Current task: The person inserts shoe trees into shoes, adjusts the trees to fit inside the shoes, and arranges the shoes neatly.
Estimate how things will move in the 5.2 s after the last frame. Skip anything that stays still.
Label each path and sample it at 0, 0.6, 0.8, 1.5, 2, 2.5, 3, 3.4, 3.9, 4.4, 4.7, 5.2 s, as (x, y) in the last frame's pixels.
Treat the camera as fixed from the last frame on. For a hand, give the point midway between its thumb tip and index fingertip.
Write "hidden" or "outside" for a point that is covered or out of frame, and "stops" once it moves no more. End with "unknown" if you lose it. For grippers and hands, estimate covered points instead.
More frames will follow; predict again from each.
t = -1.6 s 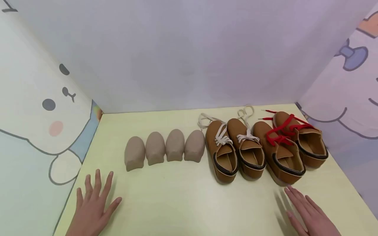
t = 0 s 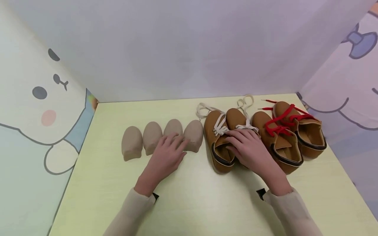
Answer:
beige shoe tree: (193, 135) (194, 132) (194, 133) (194, 135) (201, 144) (215, 154) (227, 157) (230, 156) (233, 157) (232, 152) (230, 150) (228, 148)
left hand: (186, 147) (196, 144) (194, 142) (193, 146) (198, 154) (214, 158) (225, 156) (232, 149) (236, 152) (235, 149) (232, 147) (229, 143)
right hand: (227, 145) (224, 144) (225, 143) (224, 139) (223, 138) (223, 137) (223, 137) (224, 137) stops

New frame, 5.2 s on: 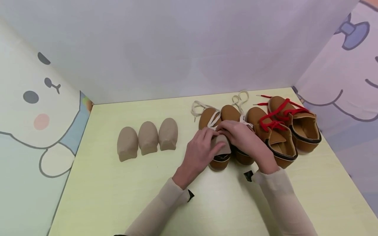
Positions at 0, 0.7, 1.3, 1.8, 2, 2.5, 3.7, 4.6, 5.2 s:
left hand: (222, 141) (216, 139) (216, 140) (215, 141) (215, 141) (214, 141) (196, 146) (168, 144) (170, 142)
right hand: (220, 133) (219, 140) (218, 141) (219, 142) (218, 141) (216, 138) (216, 136) (230, 136) (245, 137)

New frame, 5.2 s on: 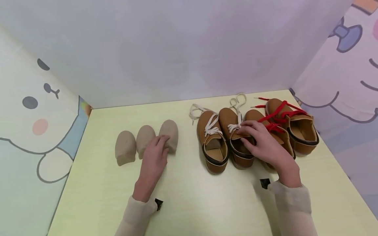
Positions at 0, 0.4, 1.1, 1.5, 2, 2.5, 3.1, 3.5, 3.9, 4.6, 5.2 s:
beige shoe tree: (169, 135) (175, 132) (205, 141) (229, 150) (242, 153) (247, 150) (248, 148) (247, 147) (246, 145) (244, 142) (242, 141)
left hand: (168, 145) (172, 144) (205, 152) (232, 160) (249, 159) (254, 149) (248, 141) (247, 140) (245, 138) (242, 143) (242, 147)
right hand: (242, 139) (245, 138) (245, 133) (245, 132) (245, 132) (246, 132) (251, 133) (251, 139) (250, 138) (247, 137) (244, 138)

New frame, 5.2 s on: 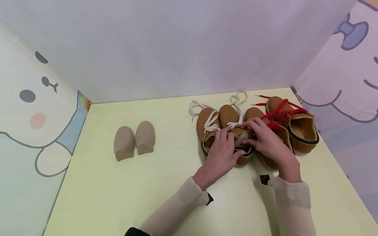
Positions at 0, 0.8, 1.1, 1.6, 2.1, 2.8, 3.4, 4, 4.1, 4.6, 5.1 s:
beige shoe tree: (145, 138) (145, 138) (145, 138) (145, 138) (145, 138) (145, 138) (145, 135) (146, 135) (146, 136) (154, 136) (167, 132)
left hand: (241, 146) (242, 150) (242, 150) (231, 147) (199, 142) (157, 141) (148, 145) (148, 145) (148, 145) (157, 144) (171, 141)
right hand: (244, 136) (243, 133) (243, 134) (242, 134) (245, 133) (258, 135) (279, 137) (276, 144) (275, 144) (275, 137) (277, 140)

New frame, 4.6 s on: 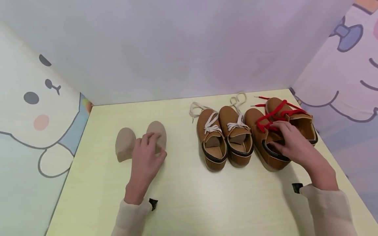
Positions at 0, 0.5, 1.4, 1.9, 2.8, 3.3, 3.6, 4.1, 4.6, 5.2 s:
beige shoe tree: (157, 135) (170, 130) (209, 134) (239, 143) (275, 151) (284, 149) (285, 143) (288, 143) (287, 144) (281, 143)
left hand: (159, 144) (172, 141) (211, 146) (241, 156) (281, 160) (294, 151) (292, 142) (292, 145) (282, 142) (280, 141)
right hand: (275, 137) (276, 140) (276, 133) (279, 135) (279, 133) (281, 132) (287, 132) (297, 135) (297, 140) (293, 141)

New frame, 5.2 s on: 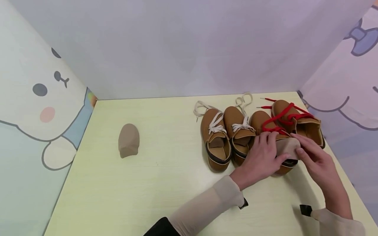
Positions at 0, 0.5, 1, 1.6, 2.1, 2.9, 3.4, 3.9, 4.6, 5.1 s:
beige shoe tree: (288, 148) (285, 147) (286, 146) (285, 146) (283, 145) (281, 146) (276, 147) stops
left hand: (286, 145) (283, 146) (284, 148) (285, 148) (284, 148) (280, 148) (269, 147) (247, 141) (198, 133) (168, 133)
right hand: (299, 145) (291, 146) (290, 150) (287, 149) (282, 142) (282, 141) (284, 142) stops

